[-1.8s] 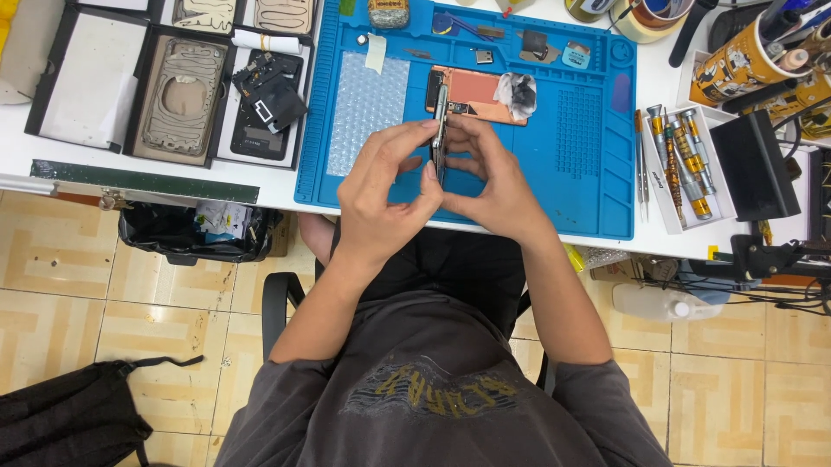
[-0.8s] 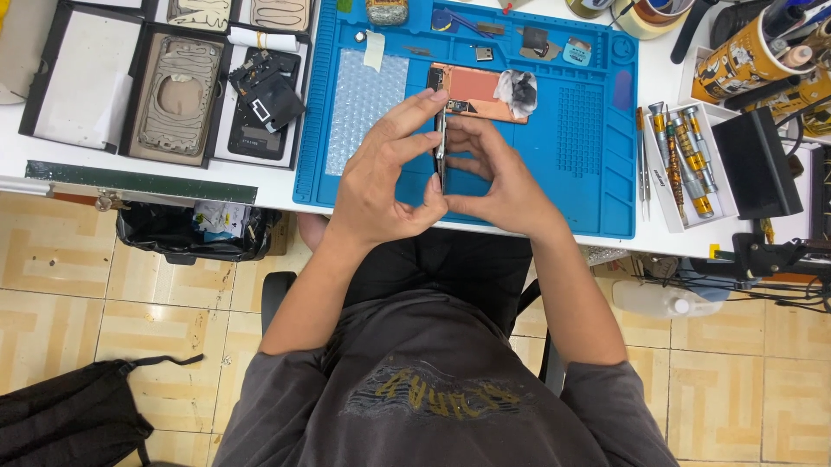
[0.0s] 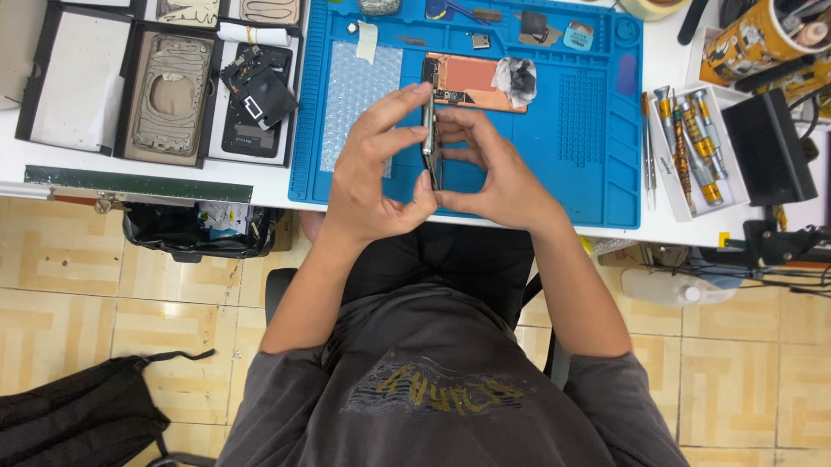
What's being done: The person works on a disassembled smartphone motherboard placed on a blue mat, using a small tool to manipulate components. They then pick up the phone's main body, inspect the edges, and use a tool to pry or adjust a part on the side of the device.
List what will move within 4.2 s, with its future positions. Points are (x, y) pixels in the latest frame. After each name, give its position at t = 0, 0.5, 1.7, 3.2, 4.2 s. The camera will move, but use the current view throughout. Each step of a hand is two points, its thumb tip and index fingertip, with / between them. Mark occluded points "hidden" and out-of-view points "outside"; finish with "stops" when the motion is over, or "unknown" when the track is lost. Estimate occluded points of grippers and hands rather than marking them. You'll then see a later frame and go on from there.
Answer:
smartphone body with dark screen and silver frame: (430, 139) (440, 131) (446, 150) (464, 155) (466, 166)
left hand: (429, 170)/(425, 134) (435, 155)/(436, 115) (442, 181)/(436, 133) (460, 193)/(459, 173) (485, 196)/(470, 132)
right hand: (429, 192)/(433, 117) (431, 187)/(439, 102) (440, 197)/(454, 129) (445, 199)/(451, 124) (461, 206)/(449, 129)

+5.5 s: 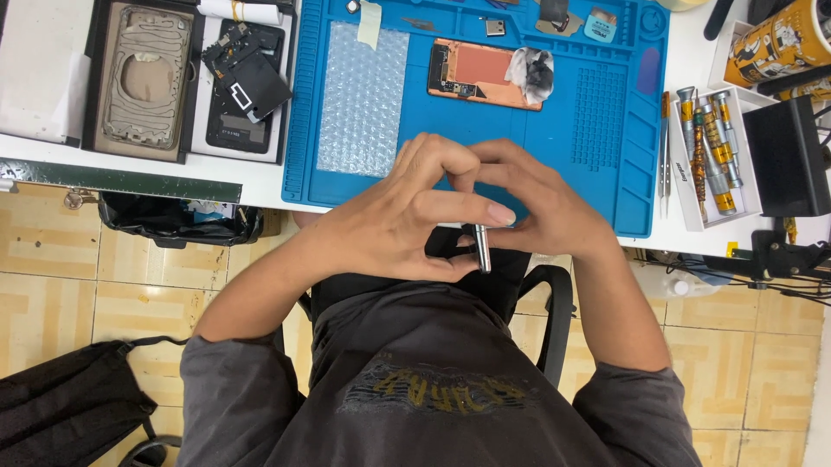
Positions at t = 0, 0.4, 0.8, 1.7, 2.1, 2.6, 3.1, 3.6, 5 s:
smartphone body with dark screen and silver frame: (478, 227) (481, 227) (481, 229) (475, 214) (480, 205) (478, 172) (457, 144) (502, 184) (495, 138)
left hand: (486, 255)/(499, 221) (488, 255)/(502, 219) (485, 254)/(503, 222) (496, 342)/(518, 329) (521, 326)/(519, 296) (501, 201)/(477, 119) (503, 160)/(431, 58) (475, 203)/(509, 41) (517, 160)/(531, 101)
right hand: (473, 234)/(458, 179) (473, 232)/(462, 178) (477, 232)/(460, 179) (467, 237)/(487, 202) (473, 226)/(475, 196) (477, 230)/(459, 133) (471, 170)/(478, 190) (572, 116)/(441, 191) (507, 173)/(503, 161)

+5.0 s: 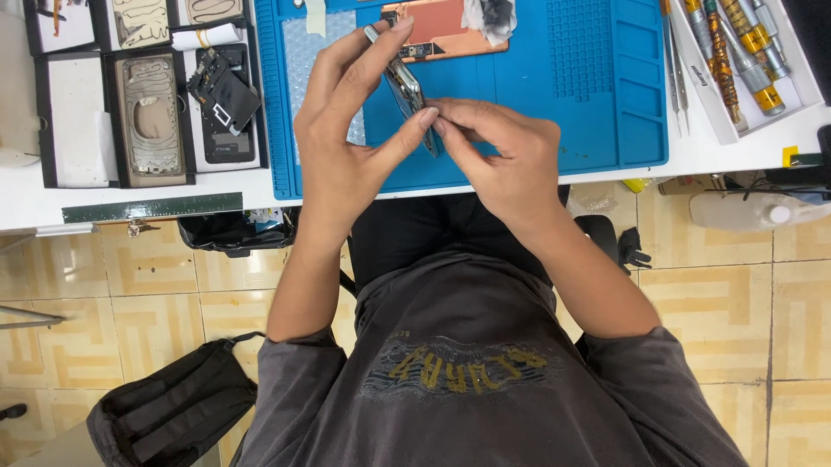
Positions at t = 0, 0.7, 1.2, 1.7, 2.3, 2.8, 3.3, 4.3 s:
smartphone body with dark screen and silver frame: (404, 88) (422, 96) stops
left hand: (428, 105)/(400, 40) (445, 129)/(432, 54) (449, 132)/(438, 66) (435, 128)/(439, 66) (437, 125)/(439, 68) (438, 127)/(441, 72) (445, 134)/(440, 70) (445, 145)/(440, 68)
right hand: (440, 121)/(432, 109) (453, 128)/(450, 114) (458, 128)/(452, 111) (453, 134)/(447, 121) (451, 144)/(448, 131) (450, 149)/(449, 135) stops

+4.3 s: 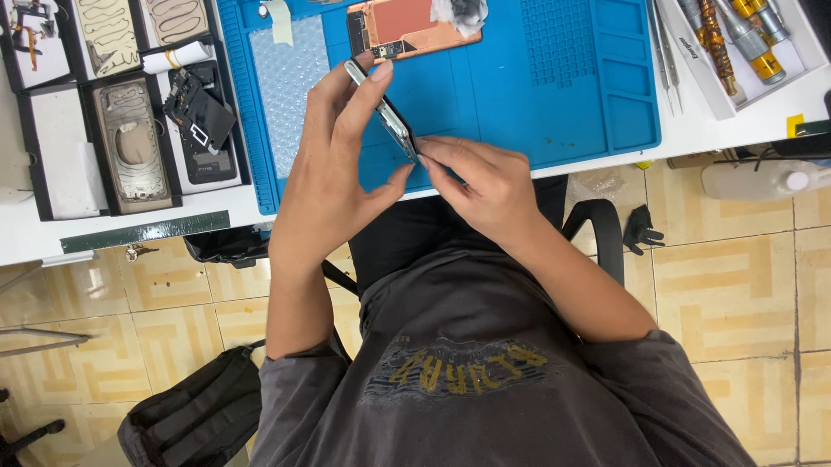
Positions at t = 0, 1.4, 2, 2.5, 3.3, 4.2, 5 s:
smartphone body with dark screen and silver frame: (383, 110) (382, 124) (352, 120) (364, 119) (366, 125) (336, 142) (365, 102)
left hand: (413, 153)/(386, 81) (413, 147)/(377, 98) (384, 173)/(291, 73) (388, 172)/(307, 68) (381, 172)/(310, 70) (287, 173)/(282, 3) (351, 120)/(308, 44)
right hand: (424, 157)/(419, 145) (427, 168)/(423, 150) (371, 192)/(338, 52) (372, 175)/(347, 63) (375, 178)/(353, 73) (406, 112)/(323, 179) (388, 164)/(383, 90)

